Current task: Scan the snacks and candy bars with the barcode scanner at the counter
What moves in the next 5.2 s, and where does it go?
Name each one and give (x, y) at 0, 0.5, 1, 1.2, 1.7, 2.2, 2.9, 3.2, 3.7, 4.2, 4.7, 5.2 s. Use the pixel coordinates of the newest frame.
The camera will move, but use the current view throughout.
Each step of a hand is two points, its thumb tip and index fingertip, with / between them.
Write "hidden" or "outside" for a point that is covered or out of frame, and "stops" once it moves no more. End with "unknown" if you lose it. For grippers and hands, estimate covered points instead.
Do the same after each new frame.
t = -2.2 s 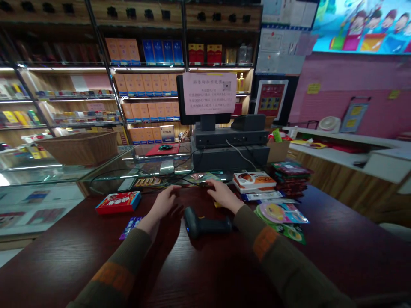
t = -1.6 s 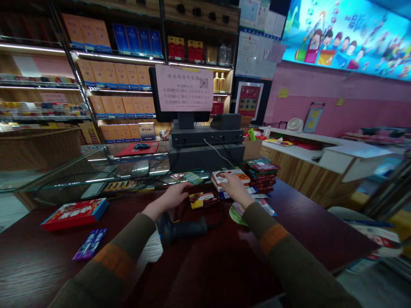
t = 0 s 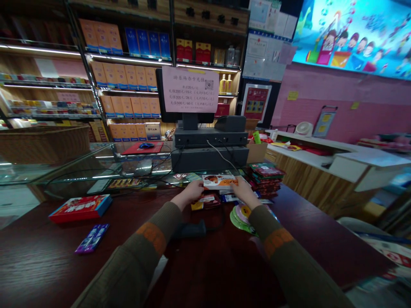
white and orange Dove chocolate box: (220, 181) (199, 183) (173, 188) (170, 189) (168, 195) (169, 195) (167, 193) (167, 192) (162, 198) (159, 201) (152, 195) (144, 193)
black handheld barcode scanner: (189, 230) (189, 230) (189, 230) (189, 230) (189, 230) (189, 230) (189, 230) (189, 230) (189, 230) (189, 230) (189, 230) (177, 229)
left hand: (205, 190)/(209, 189) (177, 195)/(188, 188) unknown
right hand: (232, 183)/(234, 179) (214, 186)/(215, 176) (191, 193)/(189, 180) (189, 190)/(187, 181) (186, 191)/(186, 185) (186, 191)/(187, 184) (188, 193)/(188, 187) (187, 192)/(187, 185) (171, 201)/(164, 196) (164, 207)/(159, 193) (174, 220)/(173, 202) (177, 238)/(174, 225)

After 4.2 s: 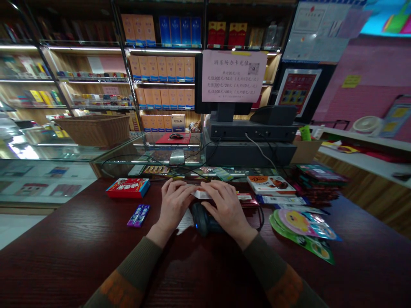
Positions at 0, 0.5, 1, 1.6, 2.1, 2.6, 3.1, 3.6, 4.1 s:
white and orange Dove chocolate box: (199, 192) (190, 184) (181, 182) (181, 183) (181, 183) (181, 183) (182, 183) (185, 183) (199, 190)
left hand: (193, 194)/(198, 187) (177, 187)/(181, 182) (169, 186)/(171, 180) (168, 186)/(170, 180) (168, 186)/(170, 180) (168, 185)/(170, 180) (168, 186)/(171, 180) (170, 186)/(174, 181) (185, 192)/(187, 185)
right hand: (206, 199)/(202, 184) (214, 213)/(213, 195) (215, 231)/(211, 217) (216, 225)/(213, 210) (216, 227)/(212, 213) (215, 231)/(210, 210) (214, 236)/(206, 214) (214, 234)/(209, 210) (228, 184)/(225, 182)

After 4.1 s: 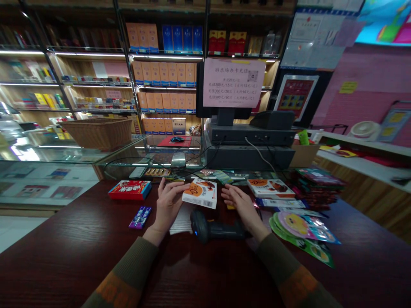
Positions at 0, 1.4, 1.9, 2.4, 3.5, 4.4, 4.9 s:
white and orange Dove chocolate box: (200, 192) (192, 180) (138, 191) (94, 221) (117, 210) stops
left hand: (187, 194)/(189, 188) (169, 181)/(169, 173) (109, 188)/(116, 185) (54, 216)/(71, 213) (93, 211)/(90, 207) (115, 195)/(115, 189) (157, 185)/(158, 179)
right hand: (229, 187)/(225, 185) (213, 184)/(217, 185) (158, 205)/(155, 194) (100, 250)/(96, 241) (122, 223)/(121, 219) (140, 210)/(142, 210) (194, 188)/(194, 184)

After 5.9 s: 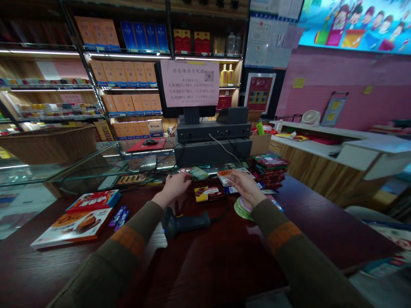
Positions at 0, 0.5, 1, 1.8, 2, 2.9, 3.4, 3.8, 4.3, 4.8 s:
white and orange Dove chocolate box: (231, 175) (231, 175) (233, 175) (228, 177) (228, 174) (183, 178) (174, 180) (172, 180) (169, 182) (172, 185)
left hand: (189, 181)/(191, 177) (214, 182)/(214, 177) (227, 186)/(225, 178) (217, 183)/(216, 183) (217, 181)/(215, 183) (165, 187)/(168, 179) (153, 187)/(156, 185) (156, 191)/(153, 185) (156, 194)/(148, 180) (155, 192)/(153, 190)
right hand: (231, 172)/(233, 172) (242, 173)/(241, 171) unknown

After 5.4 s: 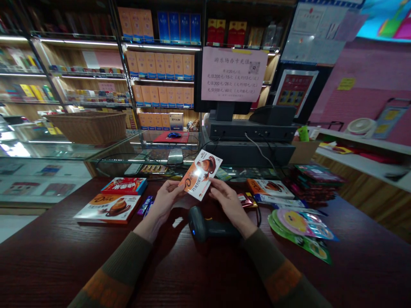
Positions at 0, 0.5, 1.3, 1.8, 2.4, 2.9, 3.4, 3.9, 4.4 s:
white and orange Dove chocolate box: (201, 175) (201, 181) (200, 185) (190, 187) (185, 187) stops
black handheld barcode scanner: (210, 228) (210, 228) (210, 228) (210, 228) (209, 225) (212, 219) (216, 212) (217, 213) (212, 224)
left hand: (186, 185)/(179, 185) (192, 198)/(190, 177) (185, 196)/(194, 191) (179, 192)/(185, 186) (173, 193)/(179, 186) stops
right hand: (211, 189)/(209, 179) (214, 188)/(213, 180) (214, 188)/(210, 182) (214, 198)/(212, 184) (212, 244)/(209, 217) (216, 232)/(213, 217) (221, 227)/(218, 211) (222, 228)/(220, 212) (215, 241)/(210, 216)

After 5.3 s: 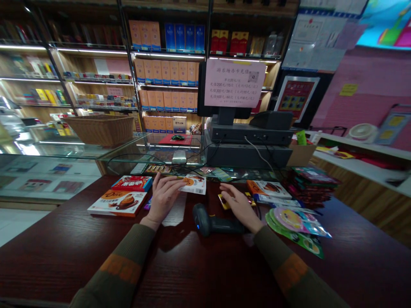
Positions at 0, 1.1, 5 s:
white and orange Dove chocolate box: (193, 184) (197, 182) (122, 195)
left hand: (180, 189)/(185, 184) (175, 184)/(178, 176) (83, 203)/(87, 195)
right hand: (223, 192)/(220, 185) (216, 180)/(223, 183) unknown

